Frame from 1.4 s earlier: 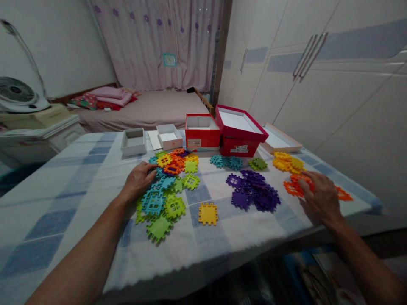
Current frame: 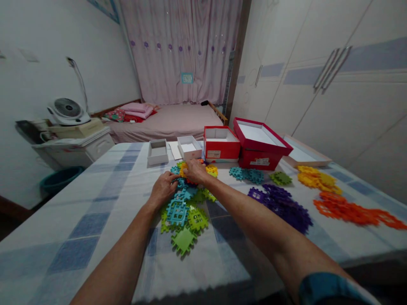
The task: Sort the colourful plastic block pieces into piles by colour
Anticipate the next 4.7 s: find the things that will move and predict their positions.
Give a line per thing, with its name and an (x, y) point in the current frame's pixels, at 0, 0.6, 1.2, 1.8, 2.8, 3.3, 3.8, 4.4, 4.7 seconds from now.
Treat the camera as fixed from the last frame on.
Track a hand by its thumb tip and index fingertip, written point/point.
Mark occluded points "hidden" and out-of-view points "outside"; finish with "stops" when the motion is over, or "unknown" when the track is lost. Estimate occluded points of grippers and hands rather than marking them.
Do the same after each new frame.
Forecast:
solid yellow square piece: (184, 170) (243, 178) (303, 174) hidden hidden hidden hidden hidden hidden
yellow window piece: (182, 168) (245, 174) (303, 172) hidden hidden hidden hidden hidden hidden
small stack of lime green pieces: (211, 186) (211, 186) (211, 186) (211, 186) (213, 183) (210, 193) (204, 197) (207, 195) (207, 209)
right hand: (184, 170)/(184, 169) (249, 174)/(240, 168) (312, 173)/(307, 166) (221, 182)/(215, 171) (215, 177)/(211, 179) (210, 196)/(209, 187) (202, 195)/(204, 194) (206, 194)/(205, 183) (202, 207)/(202, 202)

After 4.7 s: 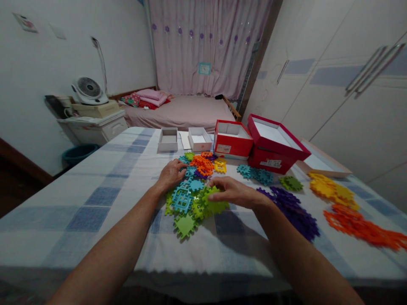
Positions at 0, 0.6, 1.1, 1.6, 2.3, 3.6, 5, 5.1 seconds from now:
small stack of lime green pieces: (213, 200) (205, 209) (273, 182) (294, 181) stops
left hand: (185, 169)/(188, 168) (186, 170)/(187, 169) (187, 169)/(187, 169) (186, 169)/(187, 169) (186, 169)/(188, 168) (191, 169)/(195, 167) (180, 239)/(187, 194) (185, 230)/(190, 192)
right hand: (208, 197)/(208, 193) (197, 209)/(196, 196) (267, 175)/(261, 169) (298, 174)/(299, 169) (254, 189)/(247, 185) (201, 209)/(200, 190) (222, 183)/(220, 184) (222, 183)/(221, 183)

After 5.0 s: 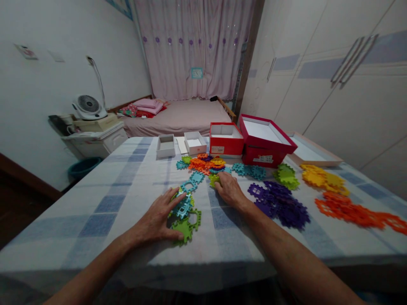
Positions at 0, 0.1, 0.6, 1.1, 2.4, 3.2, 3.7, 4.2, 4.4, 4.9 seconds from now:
bunch of lime green pieces: (182, 229) (183, 224) (202, 213) (199, 212) (203, 203) (208, 202) (206, 206) (208, 205) (211, 201) (293, 169)
bunch of teal block pieces: (183, 206) (183, 205) (201, 192) (198, 180) stops
left hand: (181, 236)/(185, 195) (185, 228)/(188, 193) (205, 199)/(205, 183) (203, 186)/(199, 173) (201, 219)/(198, 197) (196, 202)/(199, 191) (198, 199)/(201, 189) (198, 179)/(198, 177) (187, 166)/(188, 162) (180, 169)/(183, 166)
right hand: (217, 182)/(216, 183) (218, 182)/(217, 183) (219, 186)/(219, 185) (220, 186)/(220, 179) (207, 204)/(207, 186) (212, 200)/(212, 196) (206, 209)/(205, 198) (207, 211)/(206, 195) (209, 209)/(211, 194) (289, 162)/(299, 158)

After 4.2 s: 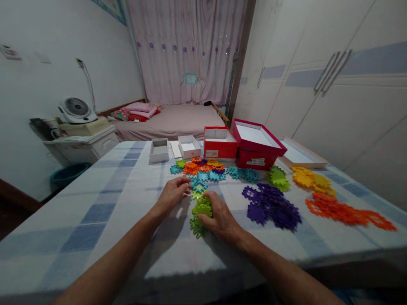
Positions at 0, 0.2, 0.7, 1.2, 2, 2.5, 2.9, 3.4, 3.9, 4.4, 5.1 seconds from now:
bunch of lime green pieces: (203, 210) (206, 205) (284, 171) (274, 177) stops
solid lime green piece: (181, 164) (181, 164) (181, 164) (181, 164) (181, 164) (181, 164) (180, 163) (197, 154) (201, 192) (203, 190) (199, 228)
lime green window piece: (198, 192) (198, 192) (198, 192) (198, 192) (198, 192) (198, 192) (198, 192) (198, 192) (199, 195) (202, 193) (199, 230)
bunch of teal block pieces: (198, 181) (198, 181) (198, 181) (198, 181) (198, 181) (198, 181) (198, 181) (192, 187) (187, 179) stops
left hand: (192, 184)/(193, 182) (181, 170)/(182, 167) (175, 173)/(177, 170) (177, 174)/(178, 173) (177, 173)/(179, 170) (176, 171)/(179, 168) (176, 172)/(178, 170) (199, 193)/(199, 180) (188, 177)/(189, 177) stops
right hand: (203, 216)/(201, 200) (205, 214)/(206, 198) (280, 164)/(289, 160) (277, 166)/(278, 163) (212, 171)/(208, 163) (187, 172)/(191, 170) (180, 167)/(178, 162) (200, 152)/(198, 153) (201, 189)/(202, 190) (204, 192)/(199, 178) (195, 243)/(193, 222)

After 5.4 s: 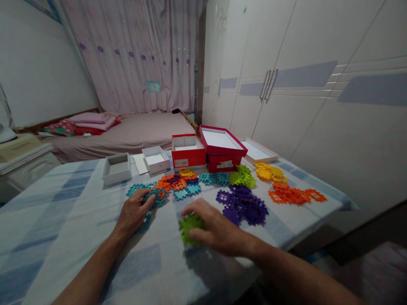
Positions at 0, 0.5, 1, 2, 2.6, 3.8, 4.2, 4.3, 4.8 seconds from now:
lime green open frame piece: (190, 230) (241, 173) hidden hidden hidden hidden hidden hidden hidden
solid lime green piece: (190, 226) (240, 171) hidden hidden hidden hidden hidden hidden hidden
lime green window piece: (190, 229) (240, 172) hidden hidden hidden hidden hidden hidden hidden
bunch of yellow block pieces: (188, 174) (188, 174) (188, 174) (188, 174) (188, 174) (189, 174) (182, 173) (182, 172) (209, 176)
small pile of teal pieces: (214, 179) (214, 179) (214, 179) (205, 174) hidden hidden hidden hidden hidden
right hand: (193, 232)/(183, 216) (241, 165)/(238, 160) (226, 169)/(226, 164) (206, 179)/(209, 172) (194, 173)/(193, 165) (194, 172)/(193, 173) (184, 174)/(185, 171) (184, 172)/(184, 170) (214, 175)/(210, 168)

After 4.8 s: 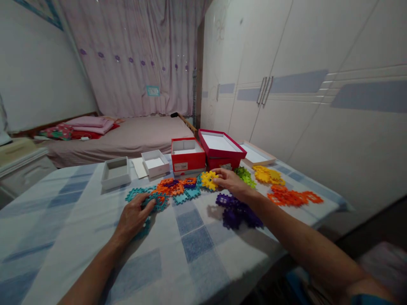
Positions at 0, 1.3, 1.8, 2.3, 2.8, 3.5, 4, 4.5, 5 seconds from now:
bunch of teal block pieces: (156, 202) (159, 209) (157, 211) stops
bunch of yellow block pieces: (209, 180) (262, 173) stops
purple block piece: (174, 182) (174, 182) (174, 182) (172, 184) hidden hidden hidden (192, 179) (192, 179)
left hand: (155, 200)/(154, 196) (155, 199)/(158, 198) (154, 200)/(159, 199) (155, 200)/(160, 199) (155, 200)/(160, 202) (152, 200)/(157, 198) (150, 201)/(156, 199) (153, 201)/(158, 196) (155, 202)/(158, 204)
right hand: (214, 179)/(210, 171) (190, 182)/(187, 177) (185, 177)/(185, 178) (175, 185)/(173, 182) (174, 189)/(177, 181) (172, 190)/(177, 181) (177, 192)/(179, 179) (166, 178)/(167, 178) (166, 179)/(164, 179)

